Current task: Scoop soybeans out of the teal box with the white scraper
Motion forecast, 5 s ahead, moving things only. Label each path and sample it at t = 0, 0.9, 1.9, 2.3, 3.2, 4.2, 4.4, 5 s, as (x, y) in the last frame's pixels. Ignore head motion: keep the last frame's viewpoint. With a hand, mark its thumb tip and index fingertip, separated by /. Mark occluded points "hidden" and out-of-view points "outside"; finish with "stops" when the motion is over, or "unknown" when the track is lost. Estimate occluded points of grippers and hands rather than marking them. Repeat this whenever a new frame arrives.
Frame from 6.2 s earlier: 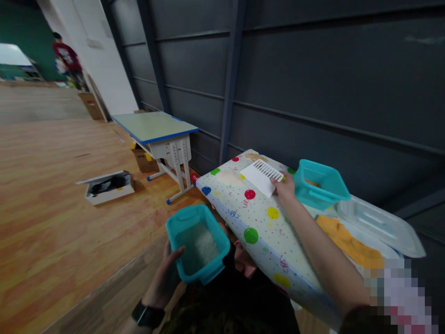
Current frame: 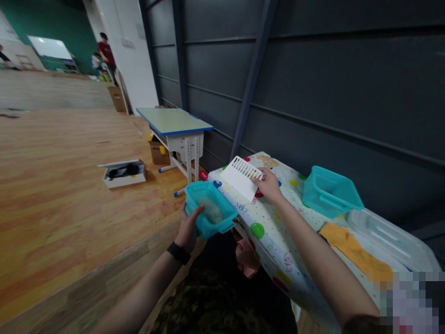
teal box with white grains: (211, 209) (213, 212) (213, 213) (215, 216) (217, 217) (220, 220) (220, 220) (216, 216)
white slotted scraper: (241, 178) (257, 183) (256, 181) (263, 169) (253, 181) (263, 202) (256, 206) (260, 195)
left hand: (204, 203)/(193, 197) (207, 206)/(196, 200) (209, 206)/(195, 200) (210, 209)/(200, 201) (212, 210)/(200, 202) (214, 213)/(202, 205) (213, 213)/(202, 205) (211, 209)/(200, 201)
right hand: (251, 179)/(252, 173) (261, 185)/(266, 178) (260, 182)/(266, 177) (274, 175)/(270, 170) (267, 191)/(261, 188) (269, 205)/(271, 194) (268, 206)/(268, 194) (266, 196)/(267, 187)

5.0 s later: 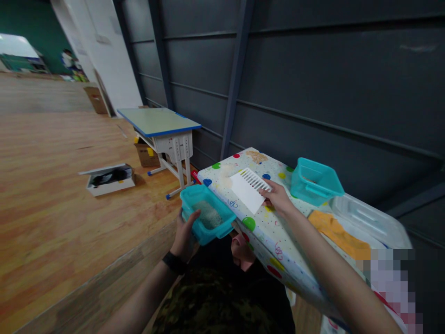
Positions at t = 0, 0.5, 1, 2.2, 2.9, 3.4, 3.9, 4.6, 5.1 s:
white slotted scraper: (250, 189) (254, 184) (244, 191) (235, 191) (227, 180) (235, 182) (226, 173) (224, 171) (219, 170)
right hand: (255, 190)/(256, 181) (260, 185)/(262, 177) (254, 190)/(253, 180) (244, 190)/(245, 180) (235, 184)/(236, 171) (244, 183)/(243, 172) (232, 176)/(238, 163) (227, 172)/(228, 170) (217, 166)/(226, 167)

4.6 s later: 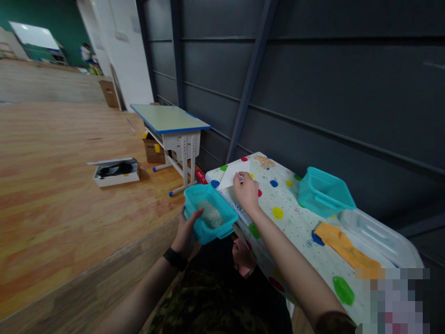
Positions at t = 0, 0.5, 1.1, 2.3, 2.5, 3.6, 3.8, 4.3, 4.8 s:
white slotted scraper: (233, 174) (228, 173) (232, 173) (231, 171) (241, 179) (270, 167) (270, 171) (257, 179) (262, 176)
right hand: (237, 175)/(237, 174) (226, 168)/(235, 170) (230, 170)/(239, 172) (229, 169)/(237, 171) (240, 176)/(246, 178) (280, 169)/(281, 163) (278, 171)/(279, 165) (271, 181)/(268, 175) (274, 178)/(272, 173)

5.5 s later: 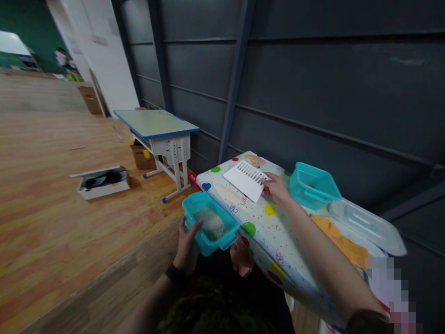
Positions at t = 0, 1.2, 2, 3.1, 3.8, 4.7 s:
teal box with white grains: (211, 223) hidden (210, 222) (207, 220) (204, 217) (198, 211)
white slotted scraper: (246, 179) (257, 191) (254, 198) (244, 196) (244, 187) (232, 180)
right hand: (259, 181)/(257, 176) (267, 193)/(268, 188) (264, 201)/(265, 194) (255, 194)/(255, 188) (254, 188)/(255, 183) (240, 181)/(240, 175)

